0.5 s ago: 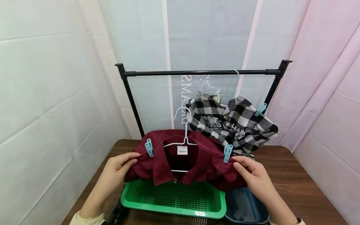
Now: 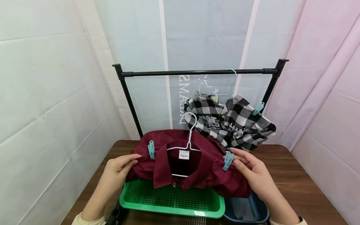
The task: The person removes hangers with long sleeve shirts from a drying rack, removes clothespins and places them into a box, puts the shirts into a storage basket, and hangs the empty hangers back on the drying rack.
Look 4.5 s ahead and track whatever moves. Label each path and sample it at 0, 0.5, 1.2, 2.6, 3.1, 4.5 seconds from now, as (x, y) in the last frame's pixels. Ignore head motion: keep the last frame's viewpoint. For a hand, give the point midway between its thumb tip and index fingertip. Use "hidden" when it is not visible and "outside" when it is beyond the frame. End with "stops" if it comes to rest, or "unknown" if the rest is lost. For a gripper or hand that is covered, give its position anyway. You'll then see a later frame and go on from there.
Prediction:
maroon long sleeve shirt: (187, 164) (187, 165) (187, 164) (179, 152) (178, 149) (175, 156)
white wire hanger: (189, 146) (191, 146) (190, 145) (161, 120) (158, 117) (170, 122)
light blue clothespin: (228, 161) (229, 163) (231, 164) (251, 155) (243, 179) (243, 179)
light blue clothespin: (151, 150) (153, 150) (152, 150) (127, 135) (125, 134) (136, 137)
left hand: (140, 161) (140, 161) (140, 161) (118, 149) (115, 148) (126, 150)
right hand: (237, 157) (235, 161) (238, 161) (257, 151) (256, 156) (186, 132)

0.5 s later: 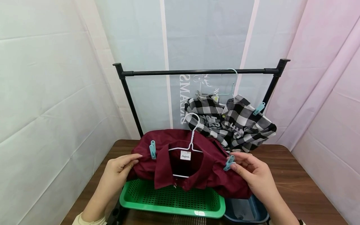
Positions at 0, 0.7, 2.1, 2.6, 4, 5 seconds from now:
maroon long sleeve shirt: (187, 164) (187, 163) (179, 151) (178, 149) (176, 156) (162, 158)
white wire hanger: (191, 146) (190, 145) (161, 119) (158, 117) (170, 122) (174, 119)
light blue clothespin: (229, 163) (231, 164) (252, 155) (243, 179) (243, 179) hidden
light blue clothespin: (153, 150) (152, 149) (127, 135) (125, 133) (137, 136) (138, 140)
left hand: (140, 161) (140, 160) (118, 149) (116, 148) (126, 150) (129, 151)
right hand: (236, 161) (239, 161) (258, 151) (257, 156) (187, 132) (130, 128)

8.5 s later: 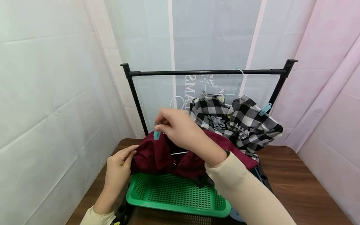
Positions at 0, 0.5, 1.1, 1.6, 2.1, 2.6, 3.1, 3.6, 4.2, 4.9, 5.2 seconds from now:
maroon long sleeve shirt: (183, 160) (186, 157) (187, 156) (188, 156) (189, 156) (189, 156) (190, 157) (191, 159) stops
white wire hanger: (183, 106) (181, 124) (181, 125) (181, 125) (182, 125) (182, 125) (186, 128) (192, 135) (195, 139) stops
light blue clothespin: (157, 134) (184, 136) (219, 148) (237, 159) (251, 164) (259, 173) (253, 210) stops
left hand: (138, 149) (139, 150) (138, 150) (138, 150) (138, 150) (138, 149) (140, 151) (142, 153) (143, 154) (147, 155) (148, 155)
right hand: (157, 126) (186, 134) (224, 146) (243, 159) (256, 162) (260, 171) (262, 164) (252, 159) (244, 164) (247, 167) (247, 167)

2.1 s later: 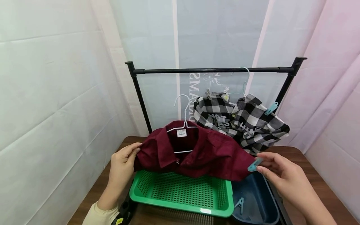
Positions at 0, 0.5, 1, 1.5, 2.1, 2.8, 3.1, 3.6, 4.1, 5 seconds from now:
maroon long sleeve shirt: (192, 155) (192, 155) (193, 156) (194, 158) (194, 159) (196, 159) (196, 159) (198, 159) (200, 159) (201, 159)
white wire hanger: (186, 124) (185, 124) (189, 127) (195, 134) (198, 138) (199, 140) (198, 139) (199, 137) (200, 135) (193, 140)
light blue clothespin: (255, 165) (263, 174) (256, 211) stops
left hand: (141, 147) (142, 147) (143, 148) (145, 150) (146, 151) (150, 152) (151, 153) (157, 150) (166, 146) (184, 147)
right hand: (260, 163) (265, 172) (267, 164) (257, 159) (248, 164) (251, 167) (251, 167) (253, 166) (254, 165) (250, 168)

